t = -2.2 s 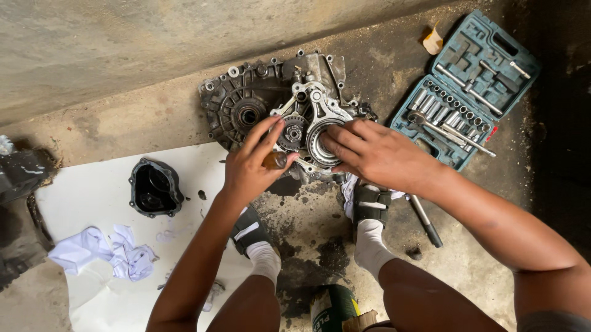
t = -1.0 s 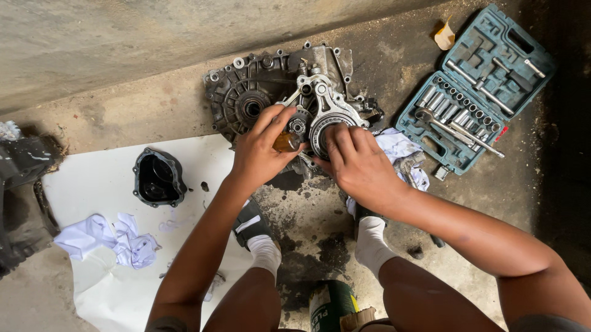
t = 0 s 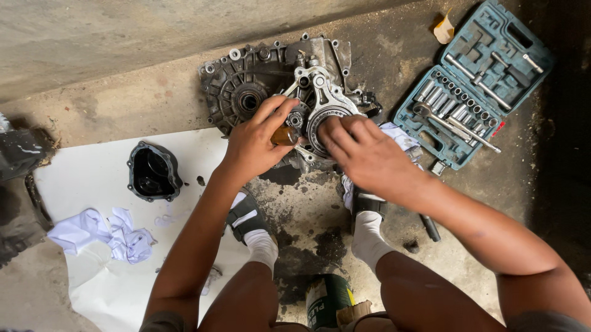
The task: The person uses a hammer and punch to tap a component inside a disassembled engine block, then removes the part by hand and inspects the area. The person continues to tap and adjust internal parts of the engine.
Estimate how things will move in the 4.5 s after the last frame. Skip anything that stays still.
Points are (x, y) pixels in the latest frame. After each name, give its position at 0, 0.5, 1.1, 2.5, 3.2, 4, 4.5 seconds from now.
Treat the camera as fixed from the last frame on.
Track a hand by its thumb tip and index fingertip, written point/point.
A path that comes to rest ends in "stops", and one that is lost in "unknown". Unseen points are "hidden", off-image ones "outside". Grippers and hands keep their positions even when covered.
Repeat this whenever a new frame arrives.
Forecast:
amber-handled screwdriver: (283, 136) (284, 137) (285, 135) (309, 102) (293, 95) (287, 99) (288, 95)
left hand: (300, 142)/(295, 102) (301, 142)/(295, 101) (304, 145)/(293, 98) (322, 113)/(313, 118) (314, 110)/(301, 114) (317, 103)/(287, 100) (310, 99)/(288, 98)
right hand: (348, 158)/(328, 125) (335, 158)/(327, 122) (319, 164)/(347, 91) (328, 101)/(336, 102) (332, 103)/(339, 110) (345, 156)/(346, 120) (340, 151)/(337, 111)

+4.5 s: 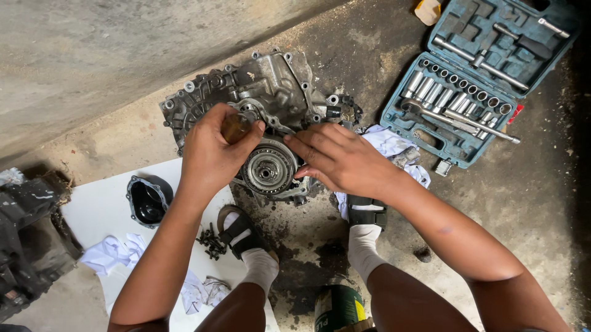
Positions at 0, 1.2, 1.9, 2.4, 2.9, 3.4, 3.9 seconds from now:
amber-handled screwdriver: (236, 126) (230, 192) (222, 178) (224, 178) (227, 177) (234, 175) (238, 172)
left hand: (261, 127)/(239, 128) (265, 200)/(235, 149) (250, 184)/(248, 148) (251, 184)/(246, 146) (254, 183)/(249, 146) (260, 178)/(254, 142) (265, 175)/(257, 140)
right hand: (301, 178)/(287, 139) (286, 199)/(288, 136) (292, 191)/(279, 133) (296, 186)/(278, 132) (294, 187)/(280, 131) (290, 192)/(283, 129) (282, 193)/(278, 129)

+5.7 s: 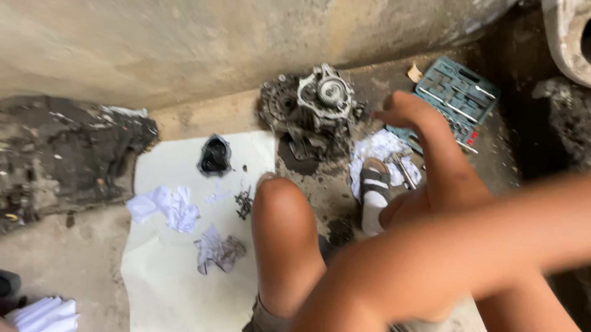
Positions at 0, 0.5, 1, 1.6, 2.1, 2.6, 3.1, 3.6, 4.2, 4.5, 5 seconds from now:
amber-handled screwdriver: hidden (298, 85) (296, 65) (294, 71) (294, 70) (300, 66) (294, 72) (290, 71) (289, 79) (291, 80) (293, 83)
left hand: outside (304, 92)/(301, 82) (300, 68)/(293, 56) (298, 77)/(291, 64) (299, 78)/(293, 66) (304, 71)/(296, 60) (296, 78)/(289, 64) (292, 78)/(287, 66) (292, 88)/(289, 78) (293, 85)/(290, 75) (295, 89)/(291, 79)
right hand: (375, 115)/(390, 112) (358, 107)/(354, 91) (335, 120)/(339, 95) (340, 119)/(339, 94) (326, 85)/(346, 87) (329, 86)/(346, 84) (329, 85)/(345, 83) (330, 82)/(345, 82) (329, 78)/(348, 77) (326, 79)/(341, 79) (325, 78)/(341, 79)

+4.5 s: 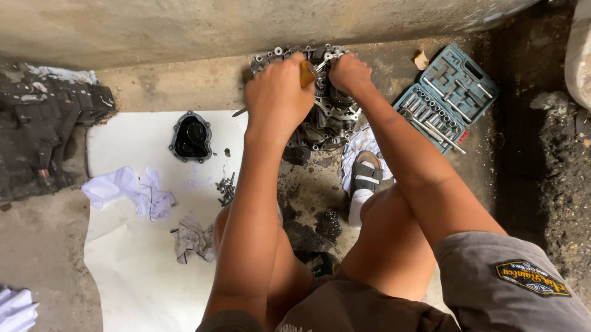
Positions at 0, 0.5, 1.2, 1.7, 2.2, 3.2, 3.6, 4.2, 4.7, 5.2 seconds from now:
amber-handled screwdriver: (304, 75) (304, 78) (297, 79) (291, 82) (328, 74) hidden hidden (468, 64) (476, 65) (480, 66)
left hand: (306, 82)/(302, 67) (308, 86)/(303, 72) (304, 87)/(298, 73) (297, 90)/(291, 73) (361, 77)/(330, 73) (321, 119)/(309, 92) (332, 166)/(340, 127) (338, 162)/(332, 148) (338, 158)/(345, 126) (333, 158)/(342, 127)
right hand: (331, 59)/(346, 59) (330, 57)/(346, 60) (329, 59)/(344, 63) (329, 59)/(345, 63) (372, 64)/(369, 50) unknown

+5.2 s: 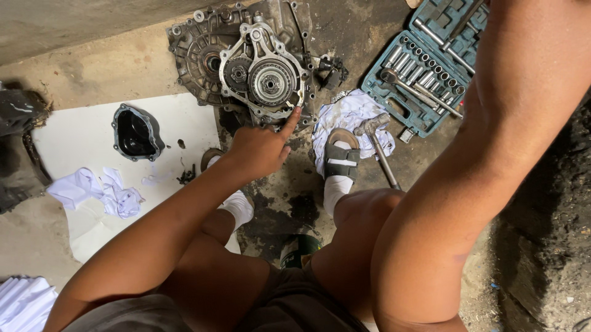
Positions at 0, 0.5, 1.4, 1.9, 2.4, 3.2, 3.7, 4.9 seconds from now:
amber-handled screwdriver: (464, 22) (478, 28) (500, 48) (512, 36) (524, 33) (540, 28) (549, 29) (558, 37)
right hand: outside/(525, 15) (566, 3)/(540, 25) (580, 25)/(555, 43) (582, 12)/(554, 31) (574, 12)/(545, 31) outside/(563, 23) outside/(565, 27) (589, 13)/(564, 24)

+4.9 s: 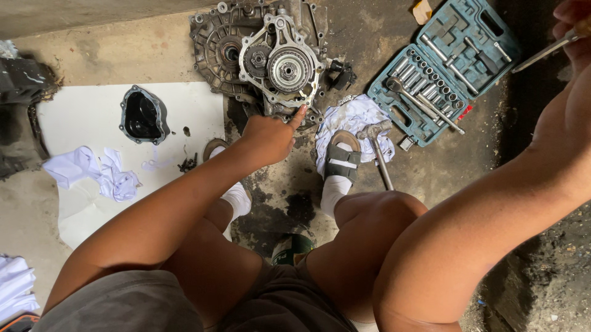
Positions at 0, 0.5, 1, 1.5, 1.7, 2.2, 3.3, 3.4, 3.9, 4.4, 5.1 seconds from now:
amber-handled screwdriver: (554, 46) (556, 45) (429, 108) (374, 136) (345, 125) (287, 177) (361, 146) (366, 139) (376, 148) (374, 145) (370, 99)
metal hammer with black grip: (381, 164) (381, 164) (381, 164) (381, 164) (381, 163) (380, 160) (387, 173) (390, 173) hidden hidden (384, 176)
left hand: (290, 141)/(303, 106) (291, 143)/(285, 134) (269, 150)/(261, 142) (281, 154)/(273, 139) (316, 166)/(304, 120) (311, 193)/(292, 178) (386, 172)/(365, 143) (396, 171)/(368, 148) (406, 171)/(381, 150) (404, 164)/(381, 148) (405, 111)/(377, 101)
right hand: (582, 26)/(560, 35) (579, 23)/(555, 32) (458, 77)/(465, 68) (359, 133)/(366, 128) (352, 132)/(344, 128) (370, 154)/(386, 148) (382, 168)/(383, 173) (382, 167)/(384, 170) (380, 167)/(383, 169) (379, 163)/(383, 162) (373, 164)/(379, 169)

